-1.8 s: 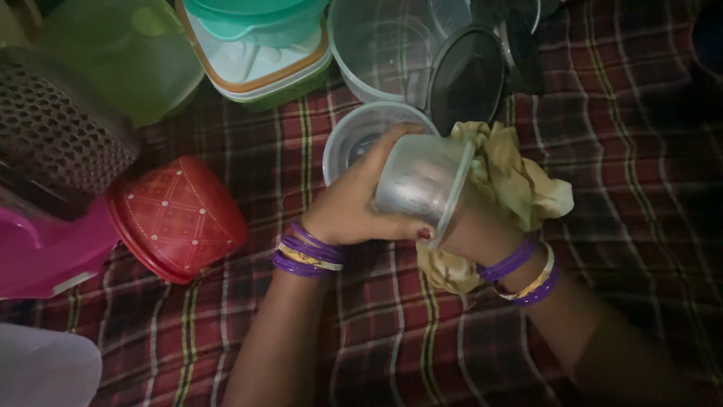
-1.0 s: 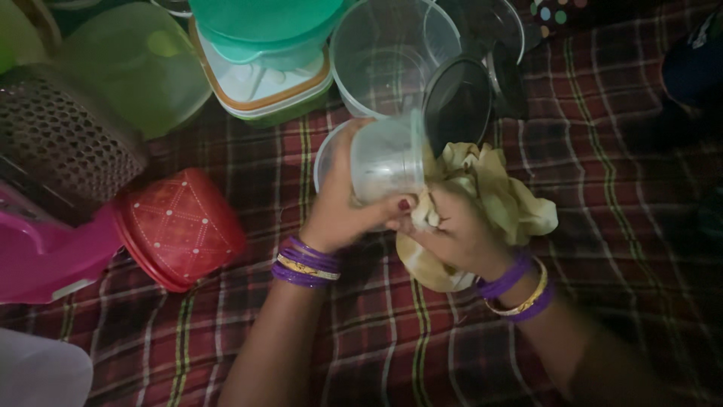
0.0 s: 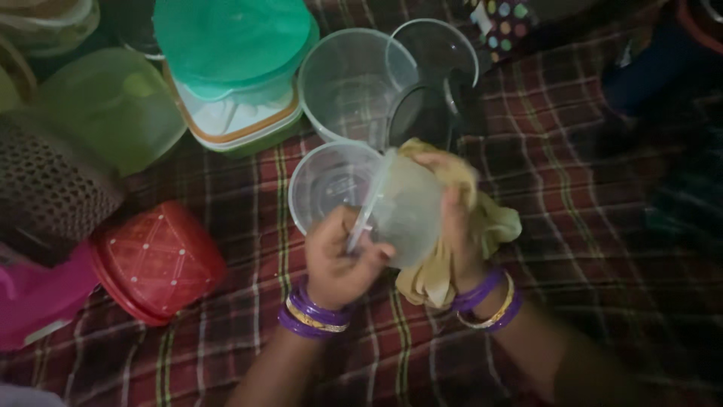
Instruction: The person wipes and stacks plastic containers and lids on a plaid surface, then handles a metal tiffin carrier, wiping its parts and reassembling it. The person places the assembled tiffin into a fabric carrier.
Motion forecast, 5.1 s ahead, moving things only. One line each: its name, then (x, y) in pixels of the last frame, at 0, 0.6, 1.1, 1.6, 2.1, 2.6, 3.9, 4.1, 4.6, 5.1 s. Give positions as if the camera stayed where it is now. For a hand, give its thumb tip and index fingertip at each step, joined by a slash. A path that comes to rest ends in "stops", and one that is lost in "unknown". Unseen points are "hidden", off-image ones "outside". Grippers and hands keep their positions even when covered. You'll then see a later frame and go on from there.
small clear plastic container: (398, 211) (314, 148) (333, 133) (356, 184) (358, 198) (375, 200) (380, 180) (380, 189) (386, 200) (379, 170)
yellow wiping cloth: (458, 220) (472, 226) (461, 231) stops
small grey clip lid: (461, 104) (461, 104) (468, 101) (365, 149) (372, 185) (406, 210) (384, 220) (383, 228) (389, 237) (382, 206)
left hand: (391, 245)/(370, 237) (354, 198)/(336, 196) (339, 190)/(342, 175) (370, 216)/(329, 188) (377, 246)/(331, 159) (396, 258)/(331, 140) (360, 232)/(365, 170) (368, 234)/(369, 175) (387, 238)/(377, 182) (365, 210)/(323, 136)
right hand: (443, 207)/(419, 166) (474, 204)/(486, 184) (456, 160)/(475, 123) (409, 233)/(384, 205) (414, 209)/(415, 165) (424, 183)/(419, 144) (400, 227)/(401, 157) (392, 225)/(396, 161) (389, 225)/(390, 166) (382, 218)/(404, 134)

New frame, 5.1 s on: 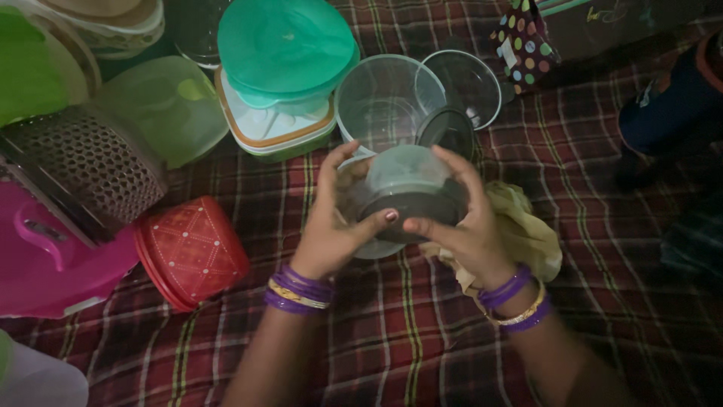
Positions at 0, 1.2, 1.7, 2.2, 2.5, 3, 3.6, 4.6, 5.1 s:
small clear plastic container: (407, 181) (406, 209) (373, 183) (364, 171) (356, 172) (372, 188) (380, 216) stops
small grey clip lid: (409, 215) (409, 244) (379, 174) (378, 161) (370, 162) (382, 182) (386, 213) stops
medium grey clip lid: (445, 132) (445, 132) (445, 132) (445, 132) (458, 148) (472, 150) (436, 163) (404, 209) (299, 148)
left hand: (392, 217)/(357, 145) (405, 250)/(394, 182) (318, 171)/(311, 148) (284, 172)/(291, 149) (277, 175)/(289, 150) (316, 161)/(311, 149) (324, 172)/(310, 162) (360, 185)/(352, 179) (250, 162)/(272, 153)
right hand: (407, 226)/(434, 149) (453, 230)/(415, 186) (476, 159)/(494, 132) (467, 177)/(481, 138) (466, 170)/(481, 139) (480, 164)/(493, 141) (475, 159)/(472, 150) (439, 178)/(435, 168) (410, 220)/(416, 185)

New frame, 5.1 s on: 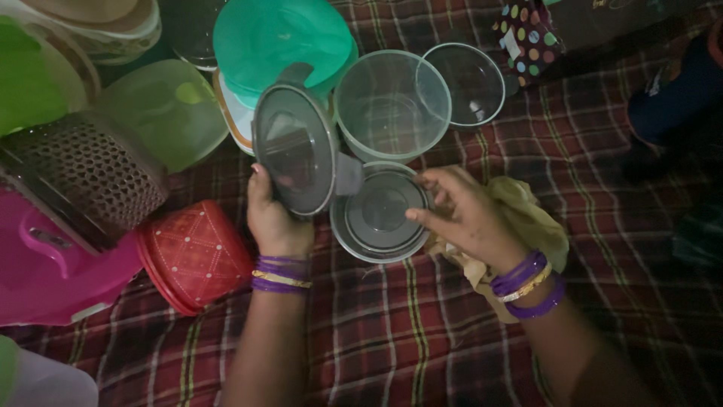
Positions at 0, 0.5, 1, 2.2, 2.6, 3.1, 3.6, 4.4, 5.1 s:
medium grey clip lid: (296, 148) (320, 154) (324, 154) (328, 157) (333, 154) (349, 161) (356, 166) (368, 172) (365, 174)
left hand: (249, 163)/(271, 153) (276, 171)/(296, 155) (279, 171)/(296, 160) (277, 175)/(290, 162) (277, 170)/(288, 163) (295, 168)/(299, 166) (306, 166)/(305, 165) (329, 172)/(312, 167) (328, 170)/(318, 161)
right hand: (412, 218)/(418, 182) (392, 240)/(399, 181) (409, 245)/(408, 202) (370, 270)/(360, 227) (401, 218)/(399, 197) (402, 221)/(407, 189) (420, 214)/(416, 175) (432, 209)/(423, 182) (424, 216)/(419, 189)

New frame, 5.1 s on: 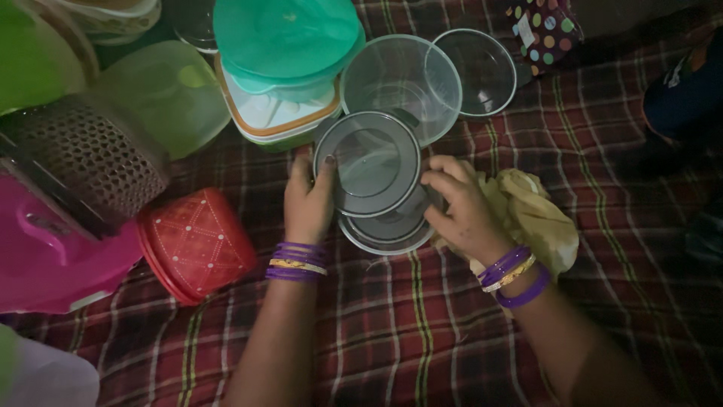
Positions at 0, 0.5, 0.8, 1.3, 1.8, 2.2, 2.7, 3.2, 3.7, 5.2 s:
yellow wiping cloth: (529, 220) (529, 220) (529, 220) (529, 220) (529, 220) (484, 256) (426, 198) (464, 157) (451, 181) (515, 169)
medium grey clip lid: (367, 164) (369, 163) (368, 163) (377, 163) (378, 165) (361, 158) (336, 143) (338, 139) (399, 160) (394, 179)
left hand: (330, 159)/(319, 149) (328, 162)/(325, 156) (346, 167)/(327, 149) (348, 161)/(341, 148) (345, 163)/(343, 151) (326, 157)/(324, 146) (294, 166)/(300, 157) (293, 163)/(300, 155) (367, 179)/(368, 168) (357, 170)/(335, 155)
right hand: (427, 207)/(422, 180) (430, 207)/(425, 179) (428, 206)/(423, 178) (437, 190)/(431, 165) (456, 158)/(446, 152) (468, 224)/(462, 191) (394, 253)/(370, 242) (485, 170)/(481, 150) (427, 209)/(415, 186) (436, 178)/(440, 158)

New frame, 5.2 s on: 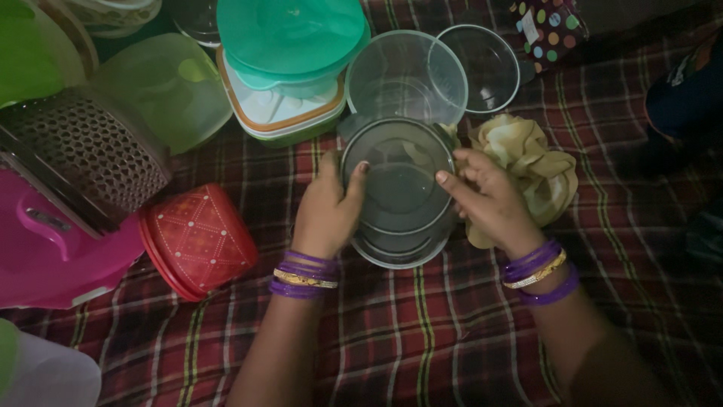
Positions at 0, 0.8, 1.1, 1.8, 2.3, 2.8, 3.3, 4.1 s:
yellow wiping cloth: (522, 167) (522, 167) (522, 167) (522, 167) (522, 167) (518, 169) (508, 151) (432, 191)
medium grey clip lid: (399, 175) (394, 185) (395, 185) (396, 181) (402, 182) (401, 182) (400, 183) (380, 169)
left hand: (363, 166)/(339, 150) (361, 173)/(333, 169) (362, 172)/(334, 166) (361, 170)/(339, 162) (368, 172)/(344, 171) (366, 172)/(345, 166) (369, 167)/(363, 151) (383, 175)/(382, 152)
right hand: (442, 175)/(445, 154) (431, 186)/(440, 165) (432, 186)/(440, 169) (436, 182)/(435, 169) (437, 187)/(436, 183) (485, 186)/(485, 154) (531, 137)/(544, 111) (432, 209)/(427, 179)

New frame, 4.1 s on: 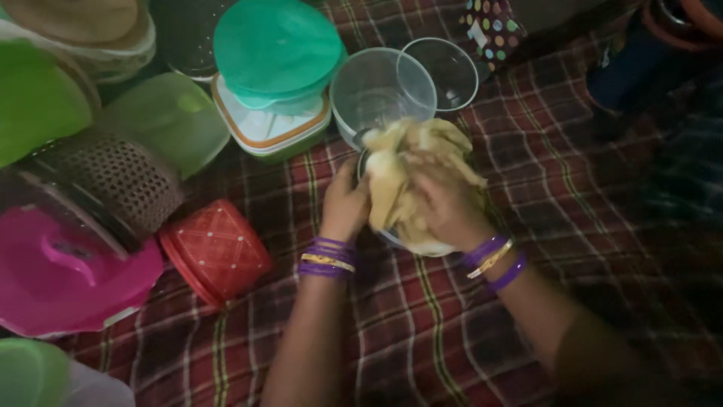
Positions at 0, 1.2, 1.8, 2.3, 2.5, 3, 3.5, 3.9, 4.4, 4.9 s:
yellow wiping cloth: (416, 175) (515, 142) stops
medium grey clip lid: (365, 167) (407, 187) (402, 194) (398, 198) (403, 205) (419, 209) (404, 176) (414, 209) stops
medium clear plastic container: (407, 235) (409, 203) (404, 204) (399, 200) (403, 197) (415, 177) (405, 181) (409, 177) (403, 174) (403, 176)
left hand: (369, 171)/(364, 153) (372, 178)/(366, 164) (375, 187)/(360, 194) (374, 204)/(366, 159) (379, 198)/(368, 157) (381, 190)/(378, 158) (356, 164)/(347, 150) (402, 208)/(381, 154) (401, 204)/(379, 156) (394, 208)/(378, 159)
right hand: (418, 193)/(409, 167) (422, 181)/(429, 142) (417, 185)/(421, 148) (425, 186)/(416, 151) (424, 166)/(420, 155) (442, 147)/(435, 156) (431, 172)/(416, 144) (430, 209)/(411, 151) (426, 176)/(408, 148) (443, 165)/(406, 151)

